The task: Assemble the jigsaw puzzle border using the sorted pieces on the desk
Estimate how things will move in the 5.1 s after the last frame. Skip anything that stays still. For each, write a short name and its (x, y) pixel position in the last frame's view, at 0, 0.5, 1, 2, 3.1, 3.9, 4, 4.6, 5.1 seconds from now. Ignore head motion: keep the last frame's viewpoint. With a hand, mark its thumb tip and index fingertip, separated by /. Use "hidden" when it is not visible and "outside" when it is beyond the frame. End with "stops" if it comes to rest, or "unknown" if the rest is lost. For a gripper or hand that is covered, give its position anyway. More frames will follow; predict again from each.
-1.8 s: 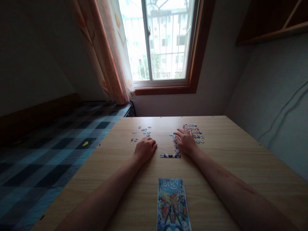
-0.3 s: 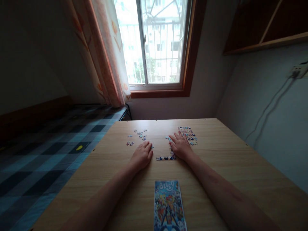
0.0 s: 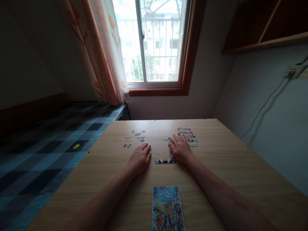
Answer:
light blue puzzle edge piece: (151, 150) (151, 150) (155, 146) (162, 139) stops
left hand: (151, 153)/(151, 146) (150, 154)/(151, 147) (150, 150)/(150, 152) (160, 140)/(161, 139) (163, 138)/(163, 138) (163, 139)/(164, 138) (162, 138)/(164, 137) (133, 112)/(136, 113) (133, 128)/(134, 128)
right hand: (170, 145)/(168, 138) (166, 144)/(166, 138) (168, 142)/(166, 138) (166, 138)/(166, 140) (167, 138)/(167, 140) (171, 135)/(169, 136) stops

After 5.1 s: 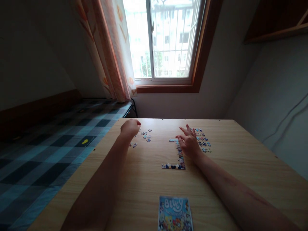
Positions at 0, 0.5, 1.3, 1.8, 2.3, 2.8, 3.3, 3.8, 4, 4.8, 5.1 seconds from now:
left hand: (139, 126)/(140, 126) (172, 142)/(172, 142) (170, 139)/(171, 139) (170, 139)/(172, 138) (171, 139)/(172, 139) (171, 140)/(171, 138) (171, 140)/(171, 138) (168, 138)/(171, 138) (168, 137)/(168, 138) (166, 140)/(167, 140) (170, 139)/(171, 140)

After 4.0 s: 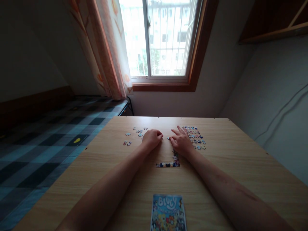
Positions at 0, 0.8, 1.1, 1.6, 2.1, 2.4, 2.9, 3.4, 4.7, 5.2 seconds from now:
left hand: (163, 136)/(163, 136) (161, 138)/(162, 138) (165, 138)/(166, 138) (165, 137)/(167, 138) (165, 137)/(167, 138) (166, 137)/(167, 138) (166, 137)/(167, 139) (165, 137)/(167, 136) (127, 135)/(129, 132) (127, 140)/(128, 136)
right hand: (171, 139)/(169, 140) (171, 139)/(169, 140) (171, 139)/(170, 140) (171, 139)/(170, 140) (178, 133)/(174, 135) (174, 136)/(173, 138) stops

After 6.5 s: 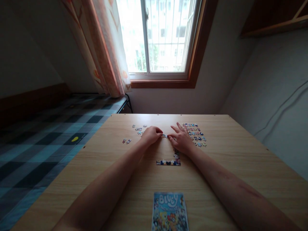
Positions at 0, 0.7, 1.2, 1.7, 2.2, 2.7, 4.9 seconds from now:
left hand: (162, 135)/(163, 134) (162, 135)/(162, 134) (164, 135)/(163, 135) (164, 135)/(163, 134) (151, 115)/(156, 121) (127, 106)/(129, 109) unknown
right hand: (169, 138)/(167, 137) (169, 137)/(167, 136) (169, 139)/(167, 137) (169, 139)/(167, 138) (174, 133)/(170, 131) (172, 135)/(169, 132) (172, 136)/(169, 135)

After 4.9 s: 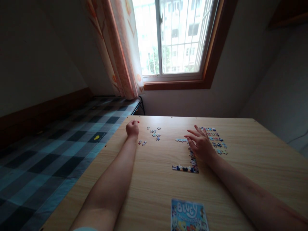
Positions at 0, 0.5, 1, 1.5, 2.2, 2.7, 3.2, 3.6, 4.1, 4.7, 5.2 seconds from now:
light blue puzzle edge piece: (154, 135) (154, 135) (154, 135) (154, 135) (151, 138) (167, 145) (171, 146) (171, 145) (173, 144) (175, 139) (175, 139)
right hand: (188, 139)/(185, 138) (188, 139)/(184, 138) (188, 139)/(184, 137) (188, 140)/(183, 137) (188, 141)/(183, 139) (188, 141)/(183, 140) (186, 143)/(180, 140) (183, 145)/(179, 140) stops

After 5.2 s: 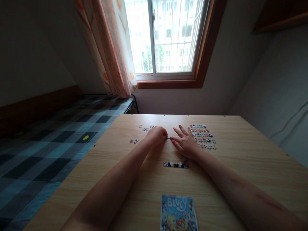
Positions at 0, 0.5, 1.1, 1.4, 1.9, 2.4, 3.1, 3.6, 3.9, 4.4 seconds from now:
left hand: (165, 136)/(167, 137) (167, 136)/(167, 136) (166, 136)/(168, 137) (167, 137)/(168, 137) (166, 128)/(166, 133) (170, 130)/(167, 134) (168, 135)/(168, 138) (165, 144)/(168, 146) (166, 146)/(168, 148) (168, 146)/(169, 149)
right hand: (172, 142)/(170, 139) (173, 142)/(170, 139) (173, 142)/(170, 139) (174, 140)/(170, 136) (186, 130)/(180, 130) (185, 131)/(179, 132) (179, 135)/(178, 137) (180, 134)/(178, 138) stops

